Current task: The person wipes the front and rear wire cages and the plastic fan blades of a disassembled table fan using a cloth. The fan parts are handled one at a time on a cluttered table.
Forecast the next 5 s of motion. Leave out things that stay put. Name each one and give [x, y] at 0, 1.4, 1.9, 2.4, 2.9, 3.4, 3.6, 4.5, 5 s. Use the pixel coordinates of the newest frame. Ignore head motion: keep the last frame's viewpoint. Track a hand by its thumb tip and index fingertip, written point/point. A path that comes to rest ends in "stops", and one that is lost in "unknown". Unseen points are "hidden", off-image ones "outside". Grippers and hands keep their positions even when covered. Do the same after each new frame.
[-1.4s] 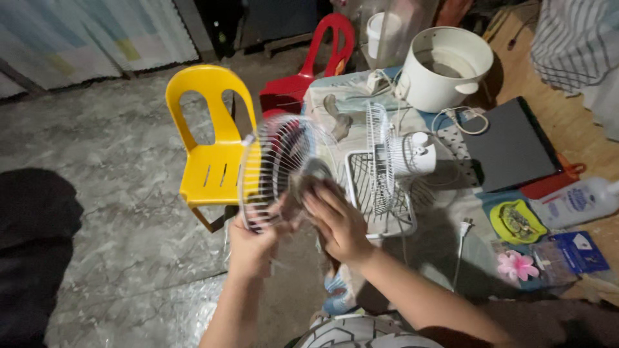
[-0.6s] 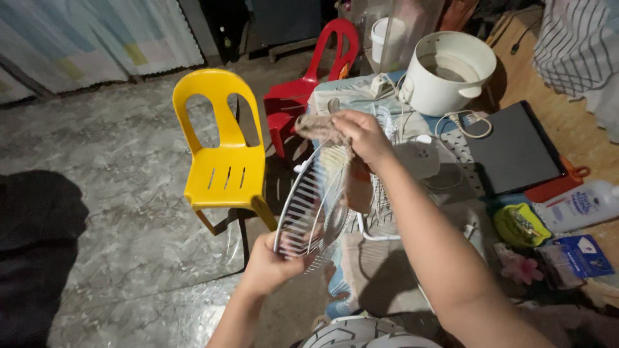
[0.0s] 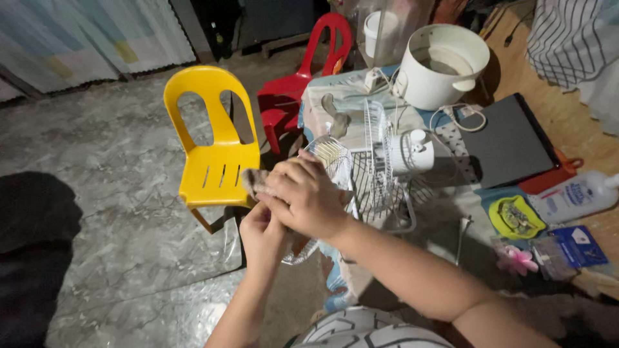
round white wire fan cage: [319, 193] [283, 169] [303, 158] [279, 168] [285, 175] [291, 196] [279, 193] [295, 193] [284, 165]
beige cloth with orange stripes: [257, 182] [312, 108] [251, 158] [357, 153] [354, 169] [317, 203] [316, 196] [338, 178] [323, 194]
left hand: [281, 199]/[288, 210] [243, 191]/[259, 210] [242, 183]/[256, 201] [206, 189]/[225, 185] [227, 211]/[240, 206] [288, 194]/[272, 193] [283, 198]/[264, 208] [250, 213]/[250, 233] [207, 197]/[226, 210]
right hand: [262, 194]/[271, 179] [314, 126]/[323, 120] [269, 182]/[258, 160] [350, 158]/[349, 141] [322, 104]/[317, 107] [275, 184]/[264, 174] [282, 161]/[276, 150] [327, 146]/[328, 134] [316, 189]/[311, 173]

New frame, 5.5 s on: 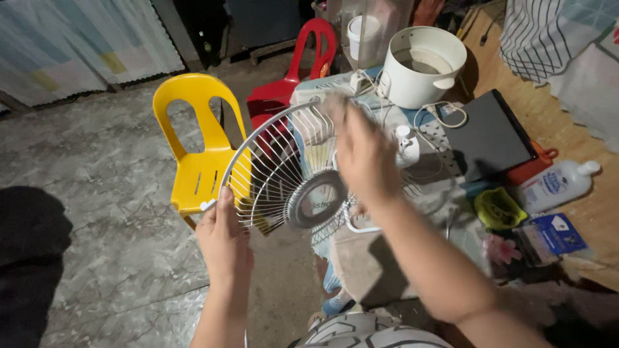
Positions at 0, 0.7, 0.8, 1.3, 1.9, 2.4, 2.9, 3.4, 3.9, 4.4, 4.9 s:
round white wire fan cage: [295, 174] [282, 172] [282, 167] [307, 199] [289, 188] [288, 138] [294, 145] [288, 138] [282, 128] [322, 199] [303, 216]
beige cloth with orange stripes: [337, 111] [362, 143] [369, 166] [372, 196] [366, 161] [349, 199] [295, 178] [345, 177] [340, 193] [422, 134] [387, 220]
left hand: [222, 192]/[237, 212] [201, 199]/[218, 198] [198, 202]/[212, 192] [267, 179]/[269, 194] [213, 192]/[223, 215] [188, 172]/[211, 177] [201, 163]/[226, 160] [200, 161]/[224, 148] [191, 172]/[215, 150] [221, 192]/[243, 187] [238, 205]/[252, 185]
right hand: [336, 113]/[333, 91] [364, 111]/[364, 88] [366, 96]/[353, 92] [304, 123]/[311, 116] [369, 134]/[371, 123] [279, 202]/[271, 194] [291, 190]/[279, 171] [343, 166]/[349, 160] [338, 168]/[331, 162] [419, 126]/[411, 124] [293, 214]/[283, 202]

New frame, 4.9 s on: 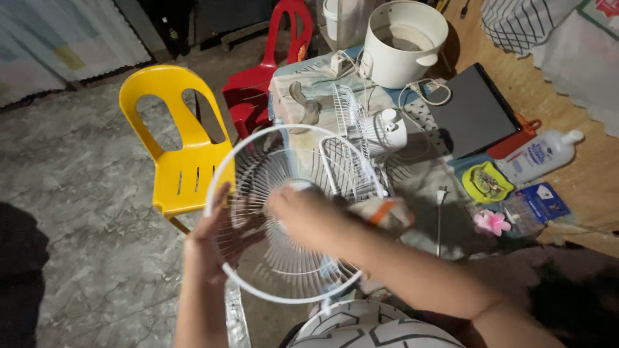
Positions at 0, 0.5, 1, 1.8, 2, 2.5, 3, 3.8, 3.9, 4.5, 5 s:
round white wire fan cage: [288, 215] [259, 189] [271, 201] [531, 113] [467, 142] [445, 154] [435, 159] stops
beige cloth with orange stripes: [375, 213] [336, 248] [403, 199] [490, 222] [495, 232] [492, 226] [493, 225] [465, 242] [405, 279] [388, 311] [274, 270]
clear plastic three-blade fan rotor: [310, 109] [310, 109] [310, 109] [310, 109] [310, 109] [316, 95] [312, 73] outside [77, 32] [340, 226] [285, 205]
left hand: [218, 208]/[233, 185] [190, 216]/[194, 184] [199, 213]/[194, 177] [255, 145]/[255, 140] [286, 152]/[281, 146] [312, 148]/[291, 133] [289, 146]/[290, 147] [242, 146]/[269, 157] [248, 137]/[278, 147] [298, 273]/[314, 277] [266, 198]/[303, 210]
right hand: [278, 214]/[266, 201] [332, 225]/[335, 218] [437, 182]/[410, 190] [533, 183]/[530, 178] [498, 181]/[501, 179] [474, 184]/[473, 184] [495, 181]/[504, 191] [480, 224]/[463, 205] [470, 239]/[452, 219] [430, 338]/[400, 289] [306, 289]/[301, 314]

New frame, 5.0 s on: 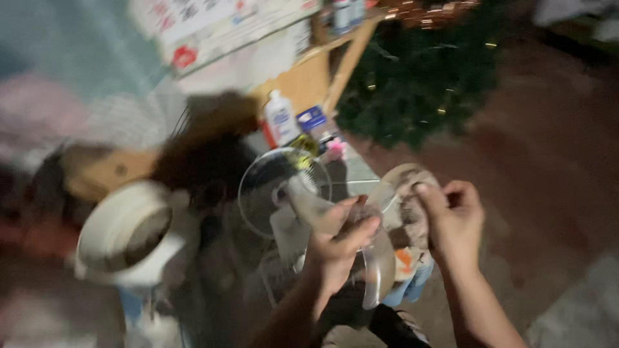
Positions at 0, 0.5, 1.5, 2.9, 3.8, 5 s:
beige cloth with orange stripes: [411, 224] [331, 249] [384, 308] [344, 262] [318, 256] [301, 275]
clear plastic three-blade fan rotor: [364, 218] [282, 262] [288, 261] [247, 242] [261, 249] [290, 239]
left hand: [372, 221]/[368, 199] [304, 267]/[319, 243] [302, 258]/[321, 243] [248, 207]/[271, 217] [256, 217]/[280, 214] [287, 205]/[303, 210]
right hand: [423, 184]/[437, 187] [346, 245]/[345, 238] [420, 286]/[432, 284] [387, 253]/[381, 242] [317, 251]/[320, 231] [308, 249]/[314, 244]

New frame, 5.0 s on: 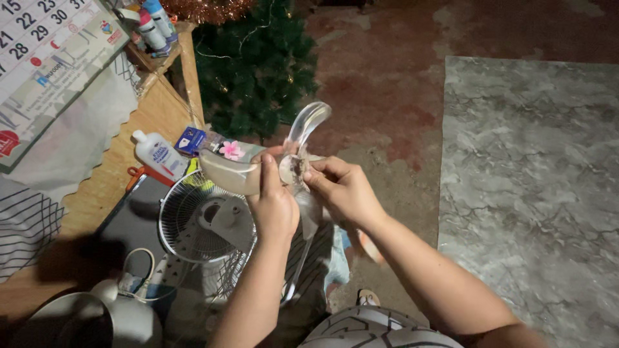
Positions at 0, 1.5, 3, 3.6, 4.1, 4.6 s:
beige cloth with orange stripes: [314, 198] [320, 191] [318, 184] [338, 219] [331, 243] [357, 171]
clear plastic three-blade fan rotor: [291, 170] [286, 161] [286, 159] [281, 156] [280, 152] [332, 156]
left hand: [265, 158]/[279, 153] [263, 147]/[275, 132] [275, 149]/[274, 137] [264, 145]/[256, 138] [268, 135]/[273, 134] [278, 168]/[330, 154]
right hand: [305, 175]/[304, 173] [327, 194]/[305, 172] [322, 197]/[309, 181] [339, 204]/[333, 194] [344, 224]/[339, 222] [357, 159]/[359, 145]

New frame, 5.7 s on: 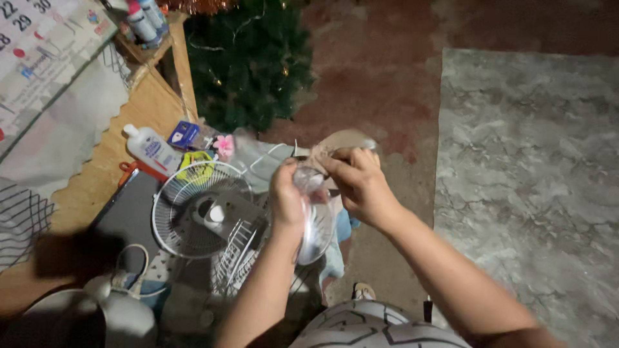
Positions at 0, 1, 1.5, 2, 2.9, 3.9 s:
beige cloth with orange stripes: [331, 159] [336, 147] [343, 175] [375, 147] [344, 155] [377, 145]
clear plastic three-blade fan rotor: [309, 180] [304, 181] [303, 182] [302, 180] [307, 194] [304, 196]
left hand: [292, 165]/[311, 165] [284, 169]/[303, 162] [285, 172]/[302, 161] [285, 169]/[303, 161] [307, 186]/[308, 172] [301, 193]/[304, 178]
right hand: [336, 176]/[321, 160] [342, 171]/[327, 135] [351, 175]/[332, 136] [376, 137]/[366, 105] [352, 136]/[347, 131] [398, 116]/[400, 103]

